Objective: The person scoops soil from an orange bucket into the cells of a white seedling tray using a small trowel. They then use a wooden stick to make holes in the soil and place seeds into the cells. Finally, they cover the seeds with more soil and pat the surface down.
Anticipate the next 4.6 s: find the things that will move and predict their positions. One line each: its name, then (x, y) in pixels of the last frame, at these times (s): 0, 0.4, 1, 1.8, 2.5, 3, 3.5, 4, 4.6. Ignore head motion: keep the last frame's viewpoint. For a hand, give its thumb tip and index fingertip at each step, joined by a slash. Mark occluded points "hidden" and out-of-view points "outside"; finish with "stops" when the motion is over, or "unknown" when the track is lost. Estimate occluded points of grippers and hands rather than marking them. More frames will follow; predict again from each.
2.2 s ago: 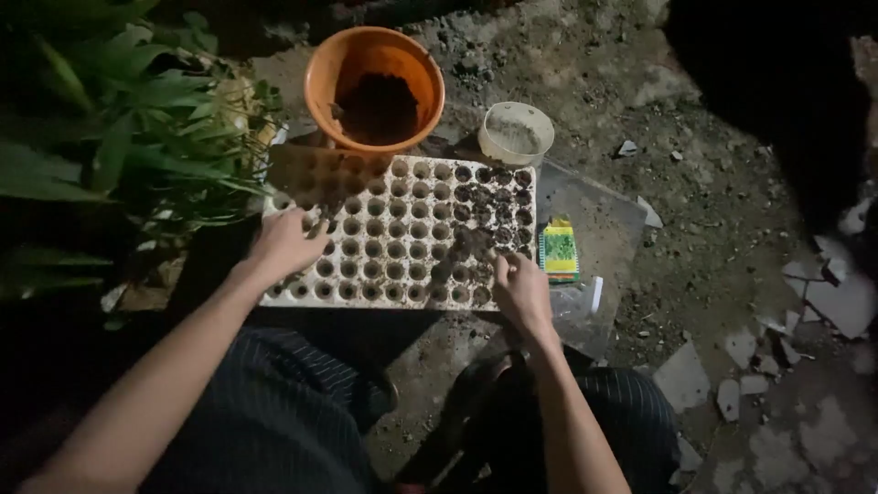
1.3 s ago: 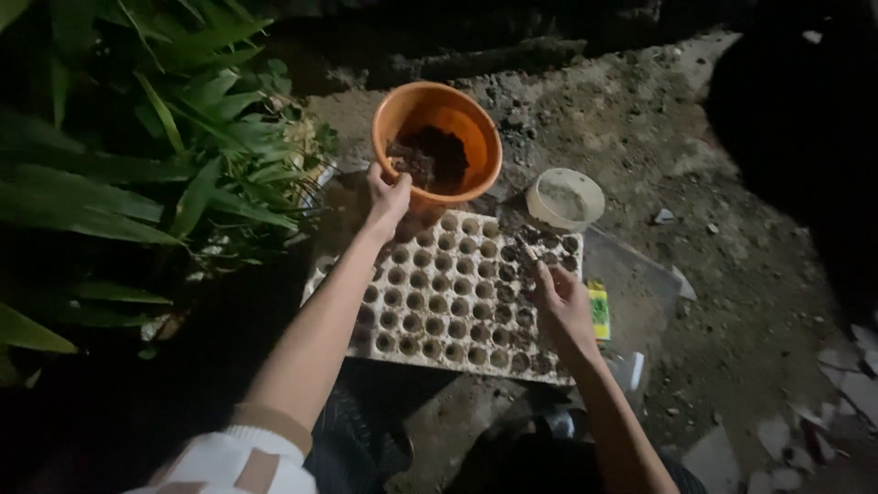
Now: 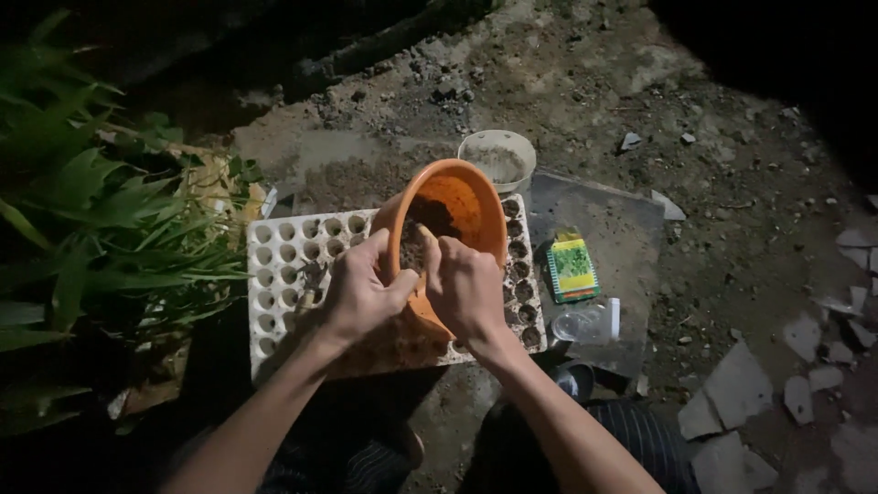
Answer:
orange bucket: (442, 244) (433, 215) (324, 145) (322, 154) (322, 154) (322, 154) (322, 154) (322, 154) (331, 133)
small wooden-handled trowel: (423, 233) (439, 228) (486, 339) (488, 344) (473, 344) (484, 360) (475, 345) (477, 346) (481, 327)
small wooden-handled rake: (309, 291) (309, 291) (309, 291) (314, 277) (431, 346) (421, 341) (406, 331) (334, 309) (318, 319)
left hand: (410, 275)/(402, 277) (382, 230)/(377, 231) (296, 181)/(275, 183) (313, 300)/(309, 305) (435, 351)/(427, 347) (426, 344)/(418, 338) (415, 330)/(402, 330) (337, 307)/(327, 307) (306, 178)/(292, 180)
right hand: (426, 238)/(430, 268) (461, 248)/(445, 250) (506, 360)/(505, 393) (493, 357)/(493, 366) (487, 365)/(480, 370) (495, 381)/(494, 379) (490, 366)/(487, 371) (489, 365)/(489, 371) (496, 351)/(490, 346)

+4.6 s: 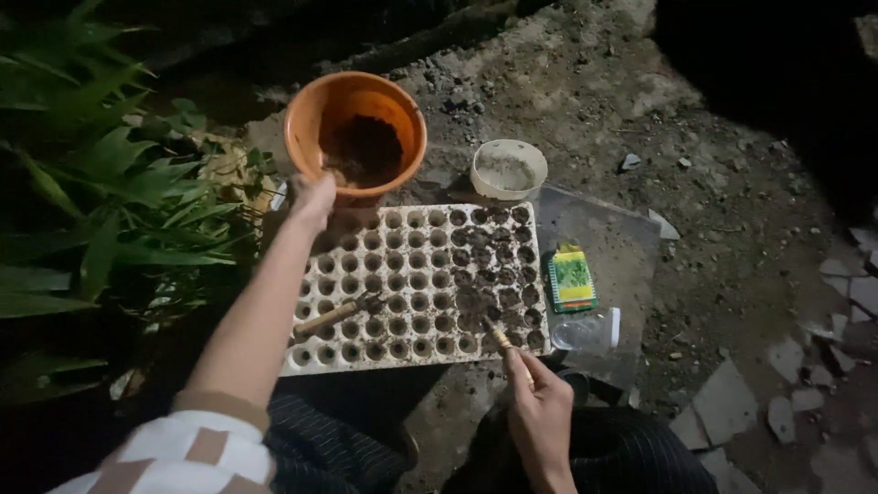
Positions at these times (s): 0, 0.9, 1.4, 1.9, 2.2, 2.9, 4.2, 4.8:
orange bucket: (355, 136) (369, 400) (370, 422) (371, 421) (369, 419) (350, 226) (352, 156) (352, 156)
small wooden-handled trowel: (497, 332) (415, 369) (416, 360) (425, 344) (426, 345) (498, 366) (486, 368) (489, 365)
small wooden-handled rake: (338, 314) hidden hidden hidden hidden hidden (351, 313) (445, 368)
left hand: (327, 177)/(311, 179) (308, 395)/(293, 420) (296, 444)/(305, 349) (310, 456)/(318, 356) (292, 457)/(295, 351) (294, 252)/(305, 239) (345, 323)/(336, 310) (447, 386)/(437, 378)
right hand: (511, 355)/(504, 352) (441, 386)/(451, 428) (443, 368)/(436, 407) (453, 354)/(437, 385) (446, 361)/(444, 384) (531, 406)/(516, 409) (492, 386)/(505, 393) (498, 380)/(503, 389)

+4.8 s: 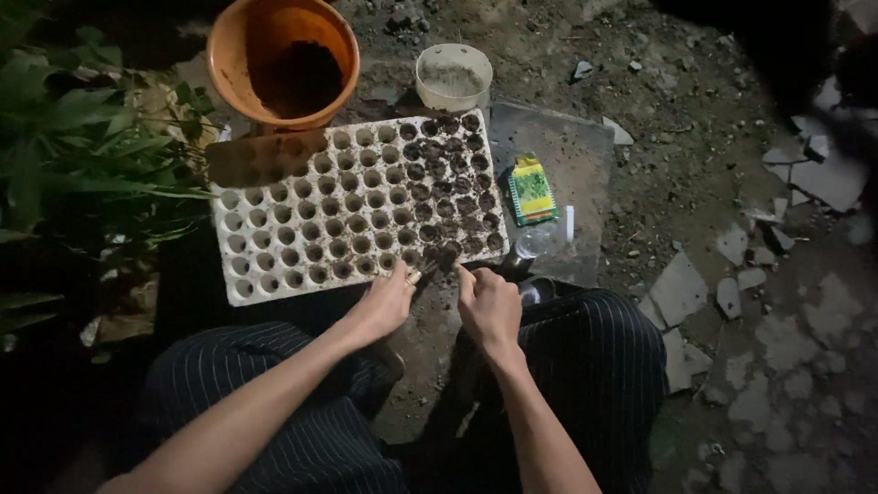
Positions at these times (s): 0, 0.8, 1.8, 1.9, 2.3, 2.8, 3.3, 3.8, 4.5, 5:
small wooden-handled trowel: (453, 262) (455, 268) (477, 276) (477, 275) (470, 272) (468, 257) (464, 266) (457, 249) (478, 252) (456, 252)
small wooden-handled rake: (414, 276) (402, 266) (398, 259) (394, 259) (396, 265) (396, 262) (390, 253) (391, 253) (385, 245) (394, 245)
left hand: (417, 289)/(407, 284) (397, 284)/(393, 270) (401, 270)/(392, 268) (397, 270)/(387, 268) (399, 274)/(388, 274) (400, 272)/(389, 273) (395, 264)/(386, 264) (396, 261)/(388, 262) (388, 251)/(380, 256) (390, 260)/(388, 252)
right hand: (463, 273)/(469, 283) (463, 279)/(470, 288) (486, 282)/(494, 291) (483, 280)/(492, 292) (481, 281)/(485, 293) (476, 264)/(480, 268) (475, 270)/(473, 263) (477, 255)/(477, 261) (493, 260)/(490, 272) (461, 285)/(467, 271)

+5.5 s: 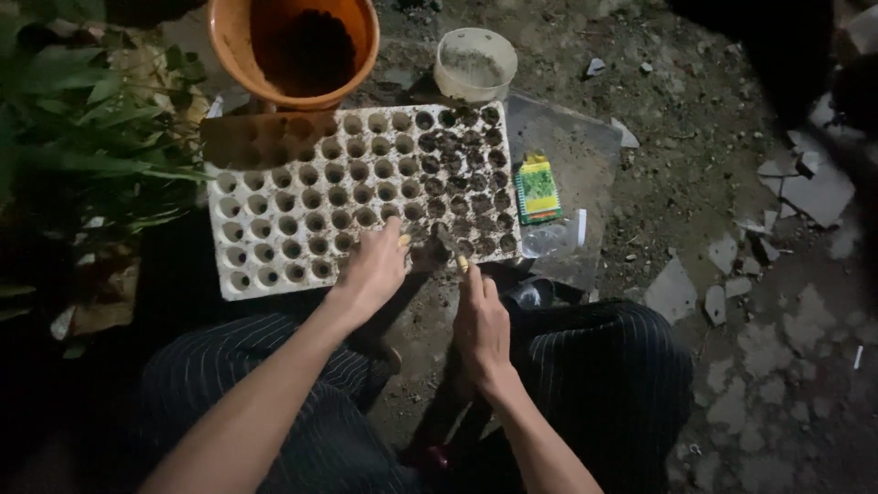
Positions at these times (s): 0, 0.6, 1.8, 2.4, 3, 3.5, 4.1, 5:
small wooden-handled trowel: (456, 252) (461, 256) (364, 218) (358, 205) stops
small wooden-handled rake: (406, 242) (418, 241) (372, 146) (490, 177) (448, 160) (465, 157) (470, 153) (446, 145)
left hand: (405, 254)/(400, 246) (424, 254)/(415, 250) (366, 159)/(367, 163) (434, 234)/(427, 215) (409, 245)/(399, 228) (415, 247)/(402, 225) (413, 241)/(403, 225) (423, 240)/(410, 219)
right hand: (465, 288)/(469, 266) (469, 281)/(466, 277) (374, 249)/(381, 219) (493, 200)/(489, 195) (458, 197)/(459, 169) (493, 210)/(477, 165) (489, 171)/(481, 170) (466, 173)/(459, 141)

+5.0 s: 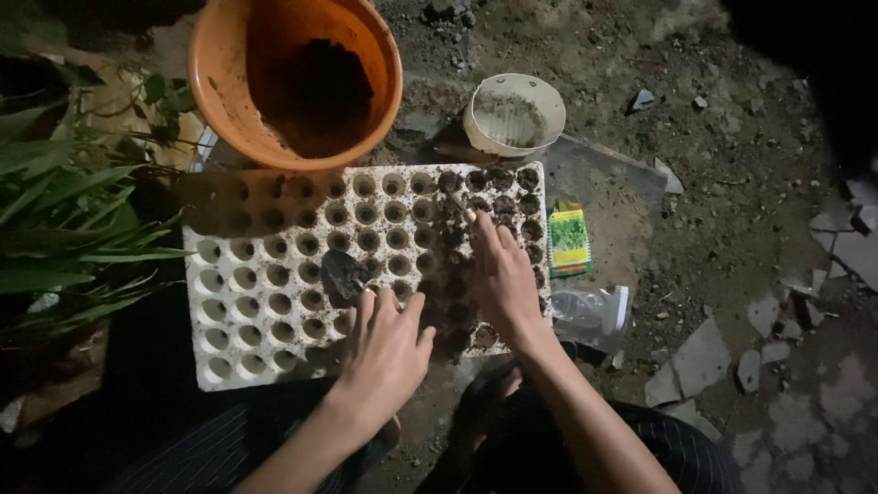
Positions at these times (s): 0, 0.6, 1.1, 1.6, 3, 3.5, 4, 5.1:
small wooden-handled rake: (468, 213) (477, 233) (459, 228) (453, 224) (483, 211) (486, 208) (494, 222) (494, 256)
right hand: (488, 248)/(483, 209) (495, 278)/(486, 238) (467, 250)/(460, 257) (471, 246)/(461, 233) (507, 252)/(501, 211) (501, 234)/(495, 218) (508, 244)/(508, 242) (506, 277)/(501, 266)

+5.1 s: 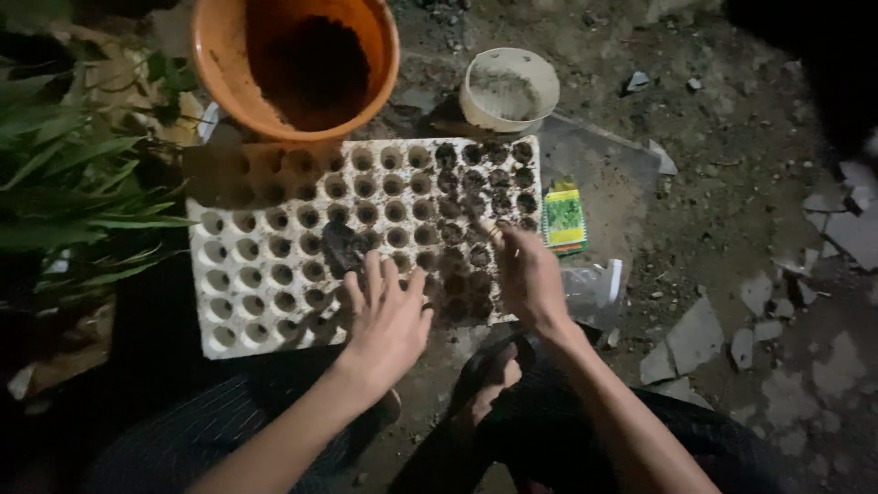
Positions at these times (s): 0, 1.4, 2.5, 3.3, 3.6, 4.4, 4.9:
small wooden-handled rake: (490, 228) (494, 226) (489, 243) (501, 269) (495, 284) (502, 295) (501, 281)
left hand: (428, 316)/(415, 281) (426, 316)/(416, 282) (427, 315)/(415, 281) (414, 307)/(402, 289) stops
right hand: (502, 248)/(497, 238) (529, 223)/(523, 218) (518, 231)/(511, 229) (537, 264)/(530, 262) (526, 275)/(522, 272) (534, 281)/(531, 284) (520, 276)/(517, 272)

